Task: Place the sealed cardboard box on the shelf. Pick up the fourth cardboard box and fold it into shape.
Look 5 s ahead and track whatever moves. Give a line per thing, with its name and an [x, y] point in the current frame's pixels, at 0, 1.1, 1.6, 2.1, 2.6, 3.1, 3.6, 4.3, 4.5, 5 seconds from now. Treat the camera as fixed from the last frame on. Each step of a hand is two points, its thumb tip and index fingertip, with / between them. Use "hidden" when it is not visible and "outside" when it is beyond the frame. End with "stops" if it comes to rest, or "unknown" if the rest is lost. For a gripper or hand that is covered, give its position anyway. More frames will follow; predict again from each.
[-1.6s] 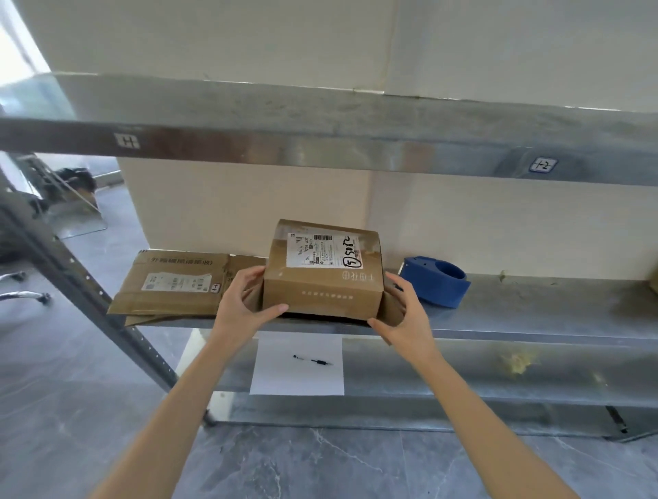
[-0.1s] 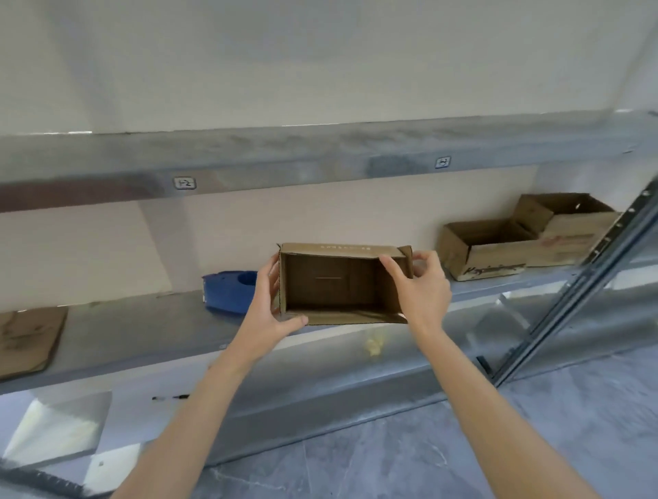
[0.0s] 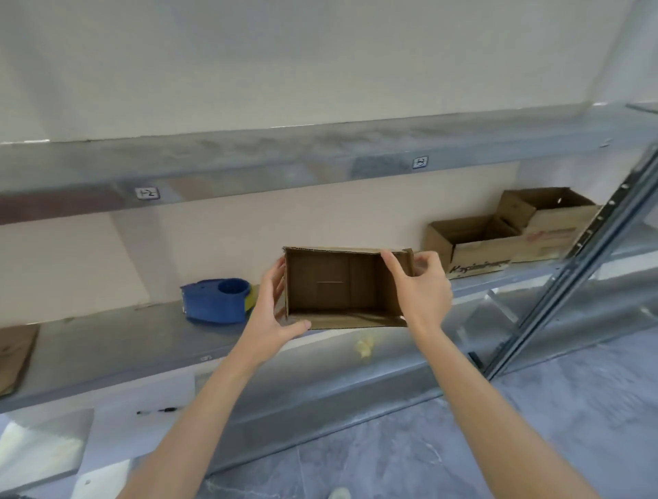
brown cardboard box with white print and marked label: [345, 288] [396, 255] [403, 253] [395, 257] stops
cardboard box with black Chinese lettering: [15, 357] [15, 357] [15, 357] [15, 357] [15, 357] [15, 357] [15, 357] [15, 357] [77, 383] [101, 356]
left hand: [310, 324]/[290, 260] [390, 245]/[367, 223] [407, 247]/[382, 227] [352, 254]/[329, 235] [172, 333]/[131, 317] outside outside outside outside outside
right hand: [387, 248]/[411, 258] [430, 225]/[437, 209] [447, 219]/[448, 206] [374, 226]/[363, 211] [216, 291]/[197, 272] [27, 345]/[18, 319] outside outside outside/[14, 333] outside/[22, 317]

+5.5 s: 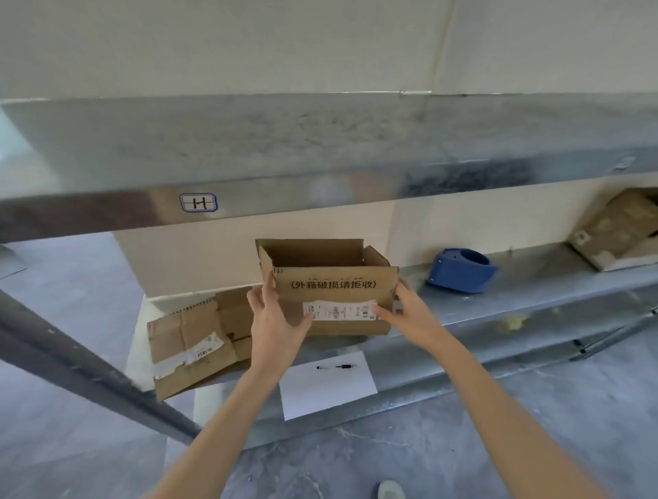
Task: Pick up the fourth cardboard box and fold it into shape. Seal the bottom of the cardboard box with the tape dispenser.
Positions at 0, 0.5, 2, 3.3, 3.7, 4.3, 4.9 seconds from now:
cardboard box with black Chinese lettering: [329, 288] [384, 282] [386, 288] [407, 279] [414, 277] [401, 286] [390, 299]
blue tape dispenser: [462, 271] [462, 271] [462, 271] [460, 270] [462, 267] [461, 238] [398, 264]
left hand: [315, 312]/[272, 270] [361, 310]/[333, 284] [345, 290]/[342, 271] [383, 283]/[377, 270] [381, 284]/[376, 265] [344, 290]/[340, 269] [349, 286]/[347, 274]
right hand: [370, 307]/[374, 277] [414, 292]/[416, 265] [413, 275]/[413, 264] [465, 283]/[444, 247] [465, 283]/[443, 245] [455, 246]/[449, 208] [396, 283]/[381, 248]

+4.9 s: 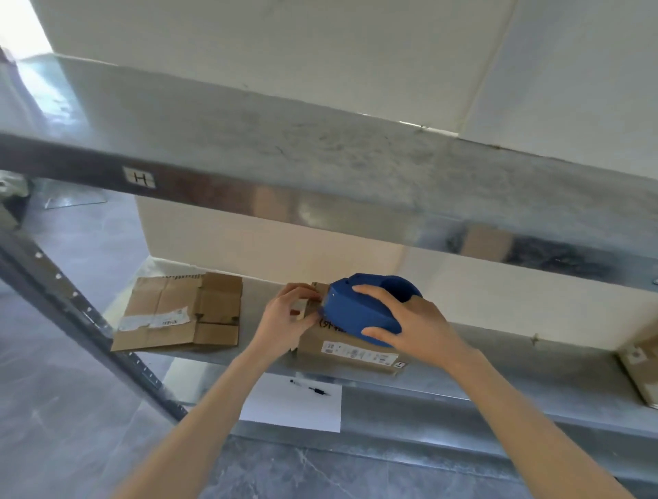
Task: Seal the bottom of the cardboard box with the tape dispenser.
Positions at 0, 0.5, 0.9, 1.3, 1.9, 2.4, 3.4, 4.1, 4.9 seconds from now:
cardboard box with black Chinese lettering: [344, 340] [350, 334] [350, 334] [350, 334] [350, 334] [362, 328] [358, 358] [356, 363] [344, 369]
blue tape dispenser: [370, 307] [369, 306] [370, 304] [384, 309] [425, 315] [442, 318] [436, 331] [430, 340] [407, 351]
left hand: [320, 311]/[322, 298] [319, 292]/[341, 276] [313, 284]/[331, 281] [297, 282]/[304, 280] [272, 281]/[275, 278] [310, 304]/[294, 277] [297, 314]/[298, 299] [300, 321]/[299, 307] [292, 331]/[284, 322]
right hand: [364, 325]/[358, 284] [365, 326]/[355, 286] [366, 324]/[357, 282] [383, 315]/[372, 275] [423, 315]/[410, 276] [437, 310]/[419, 285] [421, 319]/[405, 303] [418, 331]/[403, 311] [397, 341]/[390, 314]

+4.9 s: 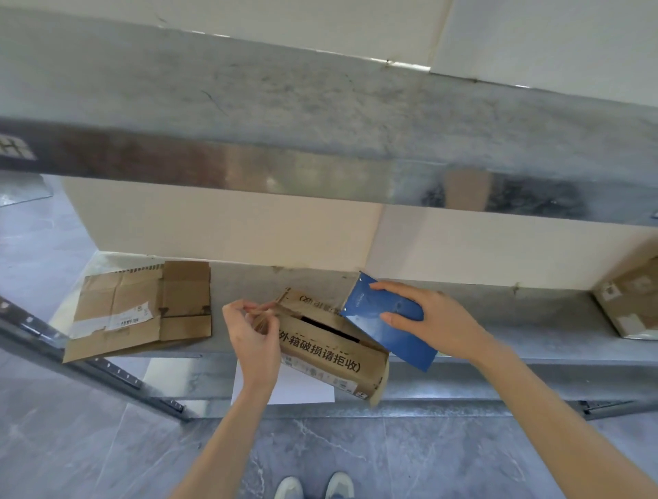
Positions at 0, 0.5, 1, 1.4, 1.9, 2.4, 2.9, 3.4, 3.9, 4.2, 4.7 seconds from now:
cardboard box with black Chinese lettering: [327, 347] [321, 349] [317, 339] [319, 312] stops
blue tape dispenser: [391, 320] [380, 335] [369, 317] [359, 281] [381, 284] [393, 291] [397, 294] [400, 303] stops
left hand: [268, 313]/[257, 305] [269, 312]/[256, 304] [260, 305]/[239, 297] [262, 297]/[242, 290] [268, 296]/[257, 279] [281, 289]/[256, 259] [273, 291]/[247, 262] [269, 303]/[256, 279] [268, 303]/[259, 281] [263, 292]/[260, 279] [250, 297]/[257, 293]
right hand: [380, 311]/[369, 282] [372, 347]/[375, 303] [363, 327]/[366, 283] [355, 291]/[351, 252] [378, 296]/[373, 255] [389, 303]/[374, 259] [394, 301]/[378, 258] [390, 300]/[374, 273] [381, 298]/[364, 283] [373, 294]/[356, 281] [375, 295]/[358, 282]

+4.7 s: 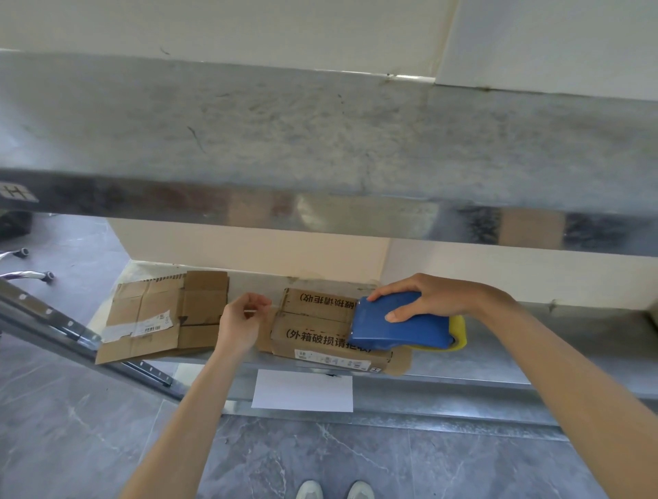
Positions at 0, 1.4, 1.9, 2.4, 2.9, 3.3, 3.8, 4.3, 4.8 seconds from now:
cardboard box with black Chinese lettering: [327, 327] [330, 328] [332, 329] [343, 331] [342, 329] [338, 329] [336, 329] [333, 322] [334, 323]
blue tape dispenser: [405, 323] [403, 323] [411, 326] [472, 339] [470, 347] [435, 349] [425, 342] [421, 318] [425, 314]
left hand: [262, 310]/[269, 305] [301, 340]/[294, 285] [347, 358]/[333, 296] [347, 359]/[333, 294] [347, 358]/[333, 295] [347, 357]/[333, 296] [348, 356]/[335, 297] [346, 350]/[328, 295] [347, 350]/[327, 294]
right hand: [384, 315]/[367, 300] [383, 317]/[366, 300] [397, 319]/[377, 298] [462, 335]/[435, 312] [450, 341]/[431, 318] [412, 339]/[401, 311] [403, 337]/[396, 307] [411, 322]/[429, 288] [413, 319]/[428, 286]

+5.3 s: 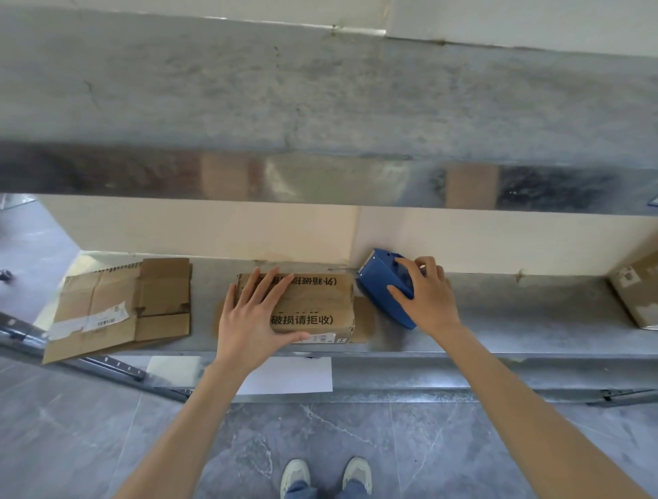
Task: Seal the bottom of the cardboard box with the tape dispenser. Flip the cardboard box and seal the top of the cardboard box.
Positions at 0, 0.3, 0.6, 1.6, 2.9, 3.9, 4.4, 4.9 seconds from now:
cardboard box with black Chinese lettering: [296, 307] [296, 306] [291, 306] [287, 306] [299, 307] [298, 299] [305, 296] [316, 300]
left hand: [312, 332]/[289, 273] [306, 331]/[280, 273] [304, 331]/[280, 274] [297, 311]/[284, 272] [279, 286]/[272, 267] [274, 289]/[261, 253] [274, 278]/[264, 273] [305, 298]/[287, 292]
right hand: [391, 285]/[401, 261] [365, 281]/[370, 260] [309, 285]/[315, 262] [300, 296]/[299, 262] [314, 284]/[316, 258] [333, 286]/[337, 269] [373, 275]/[370, 268] [389, 299]/[386, 254]

